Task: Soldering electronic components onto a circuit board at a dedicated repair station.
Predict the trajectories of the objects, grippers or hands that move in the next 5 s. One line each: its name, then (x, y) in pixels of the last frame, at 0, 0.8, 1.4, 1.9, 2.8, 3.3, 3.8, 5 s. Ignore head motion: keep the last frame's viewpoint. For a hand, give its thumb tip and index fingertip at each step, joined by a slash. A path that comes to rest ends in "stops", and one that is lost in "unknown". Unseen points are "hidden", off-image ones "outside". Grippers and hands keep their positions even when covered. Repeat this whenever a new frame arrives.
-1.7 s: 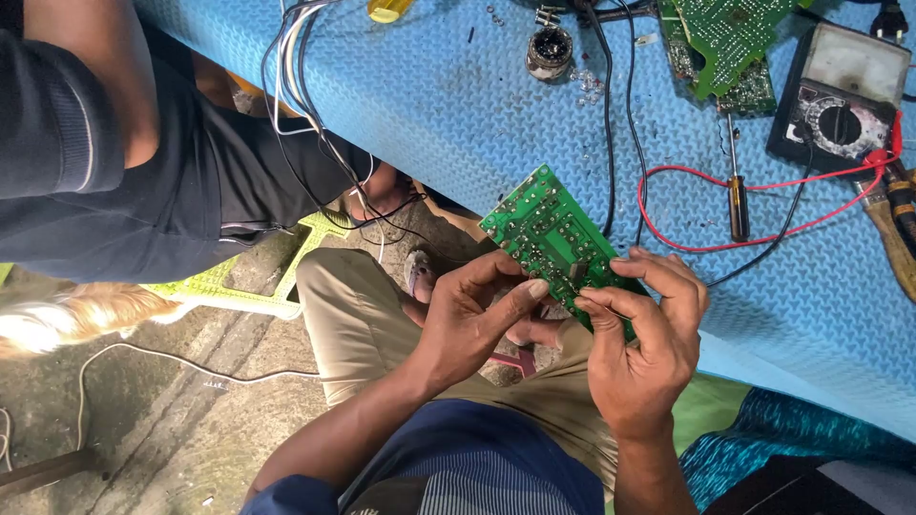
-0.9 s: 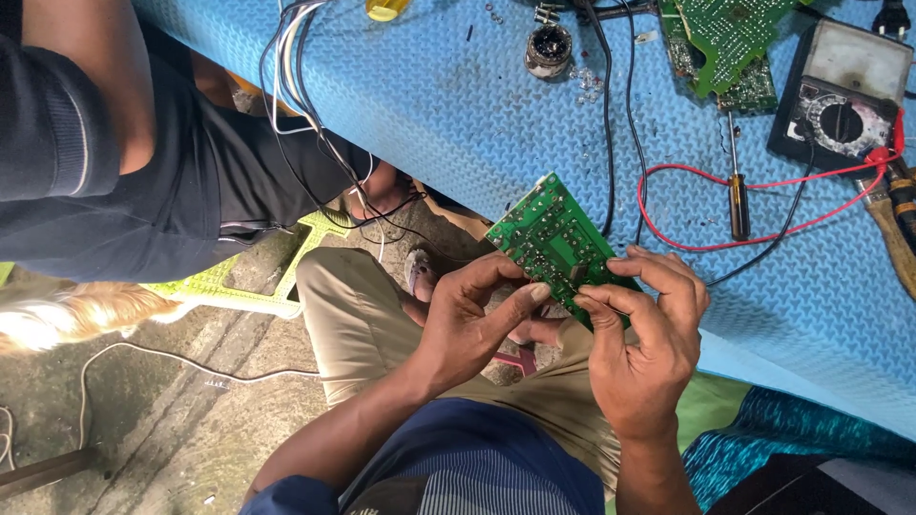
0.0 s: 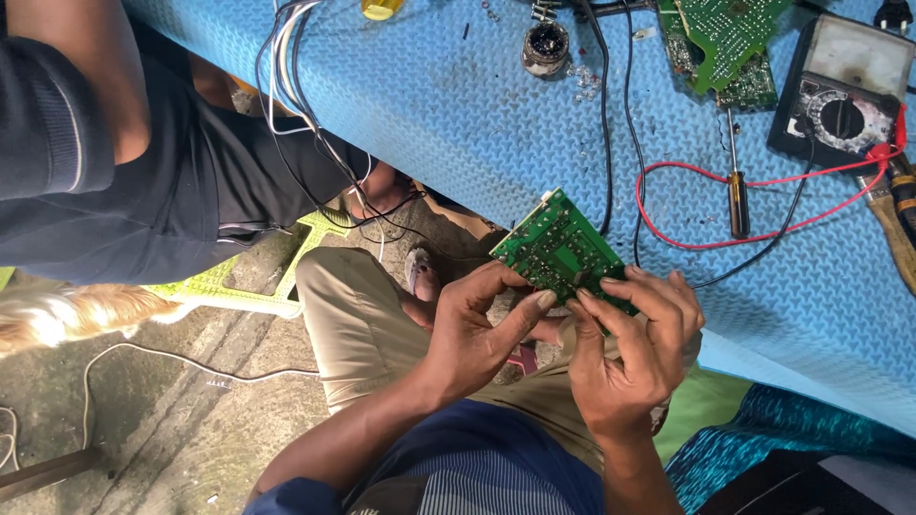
long green and tan circuit board: (571, 266) (568, 260) (568, 255) (563, 249) (570, 270) (551, 262) (534, 278) (535, 285)
left hand: (546, 293)/(543, 296) (534, 289)/(525, 253) (567, 324)/(557, 303) (553, 304)/(549, 295) (534, 286)/(528, 282) (529, 281)/(534, 278) (528, 279)/(555, 271) (537, 298)/(578, 270)
right hand: (583, 301)/(582, 298) (573, 295)/(576, 291) (583, 292)/(571, 285) (570, 287)/(564, 275) (576, 298)/(589, 292) (544, 298)/(544, 301) (581, 327)/(593, 321) (607, 292)/(615, 295)

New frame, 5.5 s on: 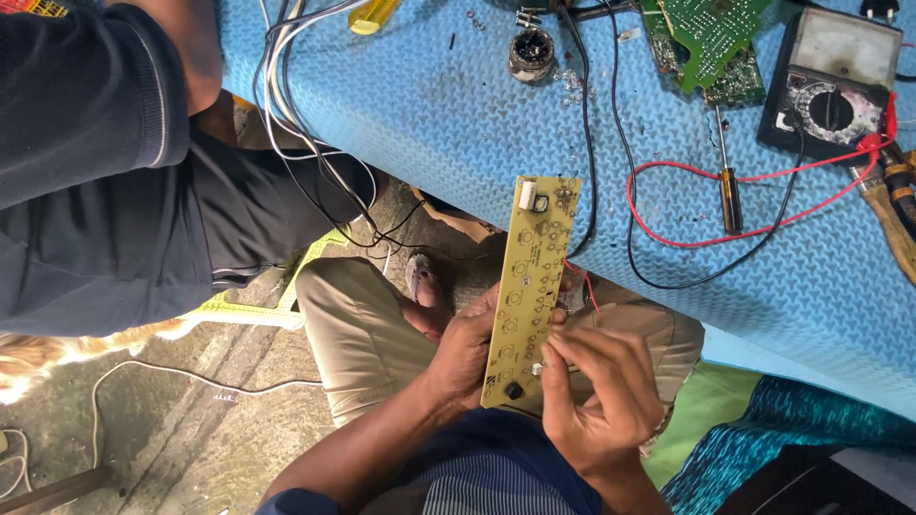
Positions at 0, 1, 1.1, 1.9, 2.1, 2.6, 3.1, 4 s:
long green and tan circuit board: (530, 290) (544, 300) (544, 300) (547, 307) stops
left hand: (521, 296)/(552, 284) (540, 310)/(563, 289) (538, 308)/(567, 288) (544, 316)/(562, 298) (543, 314)/(559, 304) (544, 316)/(561, 308) (543, 318)/(556, 312) (543, 316)/(553, 313)
right hand: (551, 344)/(555, 340) (556, 325)/(566, 327) (561, 327)/(572, 330) (574, 326)/(572, 328) (575, 327)/(571, 329) (577, 330)/(575, 333) stops

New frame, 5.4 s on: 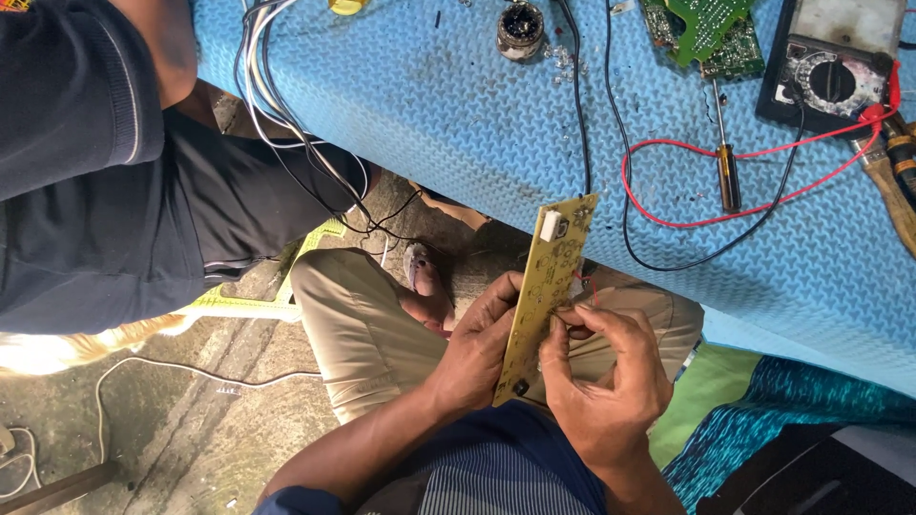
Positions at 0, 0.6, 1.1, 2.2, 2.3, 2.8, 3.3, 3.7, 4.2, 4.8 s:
long green and tan circuit board: (544, 298) (540, 296) (543, 298) (545, 286) (546, 280) (573, 287) (584, 289) stops
left hand: (536, 299)/(549, 300) (529, 294)/(538, 300) (535, 296)/(545, 295) (524, 284)/(534, 290) (523, 284)/(534, 286) (523, 289)/(537, 289) (534, 300)/(548, 288) (550, 307)/(552, 292) (554, 302)/(553, 295) (550, 298)/(549, 295)
right hand: (564, 318)/(583, 311) (558, 321)/(582, 312) (562, 316)/(565, 312) (551, 330)/(569, 303) (530, 348)/(560, 309) (557, 351)/(572, 318) (575, 346)/(582, 319) (577, 350)/(582, 319) (579, 338)/(588, 314) (584, 323)/(590, 313)

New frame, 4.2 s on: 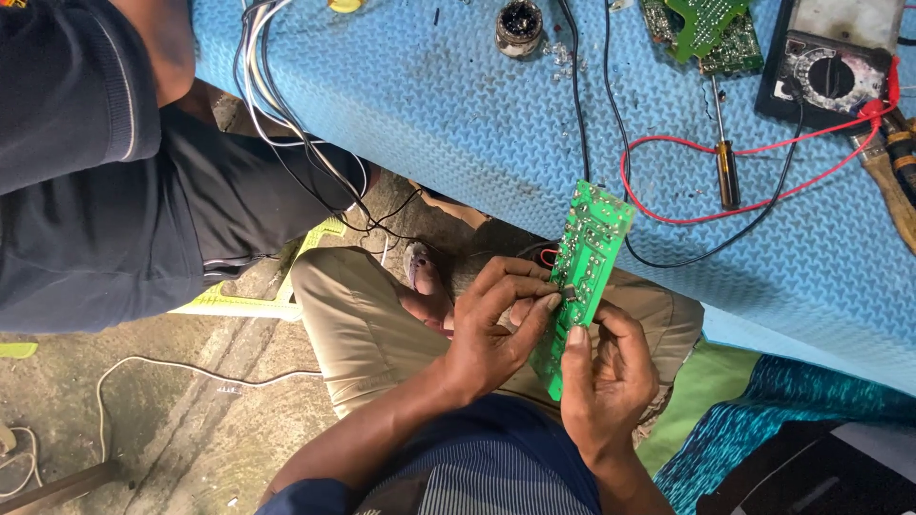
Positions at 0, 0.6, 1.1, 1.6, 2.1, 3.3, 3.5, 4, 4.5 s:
long green and tan circuit board: (581, 283) (581, 282) (581, 285) (581, 282) (577, 283) (564, 285) stops
left hand: (554, 297)/(554, 290) (550, 293)/(549, 290) (539, 296)/(536, 298) (559, 303)/(552, 292) (552, 299)/(547, 291) (545, 305)/(543, 298) (545, 323)/(527, 286) (552, 301)/(545, 296) (550, 302)/(545, 297)
right hand: (580, 333)/(589, 309) (584, 318)/(590, 308) (588, 315)/(591, 300) (584, 314)/(588, 300) (581, 315)/(587, 298) (572, 312)/(582, 296) stops

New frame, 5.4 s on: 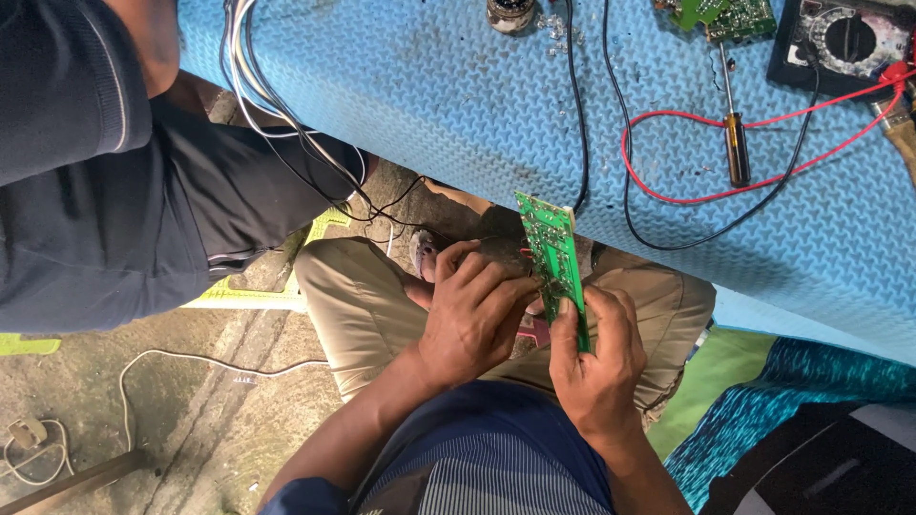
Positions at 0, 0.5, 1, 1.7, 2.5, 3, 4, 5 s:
long green and tan circuit board: (555, 272) (550, 275) (548, 276) (543, 279) (550, 265) (546, 264) (530, 270) (532, 264)
left hand: (527, 291)/(537, 286) (517, 301)/(535, 298) (527, 312)/(533, 305) (526, 293)/(521, 288) (514, 286)/(519, 278) (517, 296)/(530, 279) (501, 308)/(526, 292) (507, 277)/(494, 278)
right hand: (571, 306)/(583, 292) (567, 310)/(572, 294) (567, 310)/(572, 297) (559, 310)/(564, 301) (566, 301)/(575, 284) (562, 297)/(570, 282) (550, 301)/(553, 283) (550, 294)/(554, 277)

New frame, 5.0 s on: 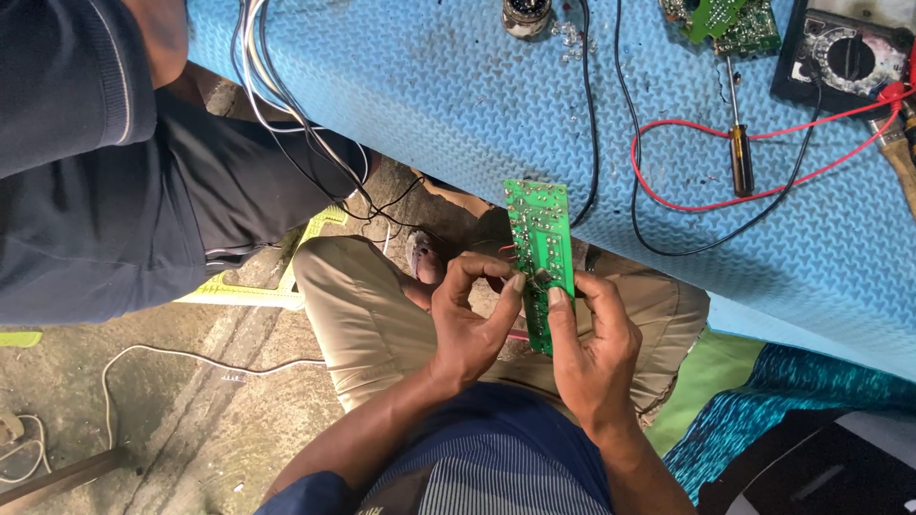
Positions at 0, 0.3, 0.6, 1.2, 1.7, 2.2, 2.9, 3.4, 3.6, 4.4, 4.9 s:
long green and tan circuit board: (542, 265) (543, 263) (538, 266) (540, 266) (535, 265) (540, 257) (537, 261) (537, 235) (548, 241) (554, 250) (554, 275)
left hand: (517, 277)/(504, 278) (514, 300)/(537, 293) (517, 287)/(533, 279) (514, 286)/(528, 277) (523, 278)/(518, 273) (489, 262)/(512, 294) (485, 269)/(485, 266) (501, 253)/(513, 282) (510, 262)/(459, 303) (522, 272)/(528, 314) (513, 293)/(479, 341)
right hand: (559, 295)/(563, 278) (563, 291)/(563, 278) (556, 294)/(555, 280) (558, 292)/(557, 278) (550, 293)/(555, 274) (564, 284)/(566, 269) (565, 270)/(562, 236) (549, 309)/(562, 284) (564, 297)/(554, 295) (570, 281)/(567, 289) (572, 298)/(565, 303)

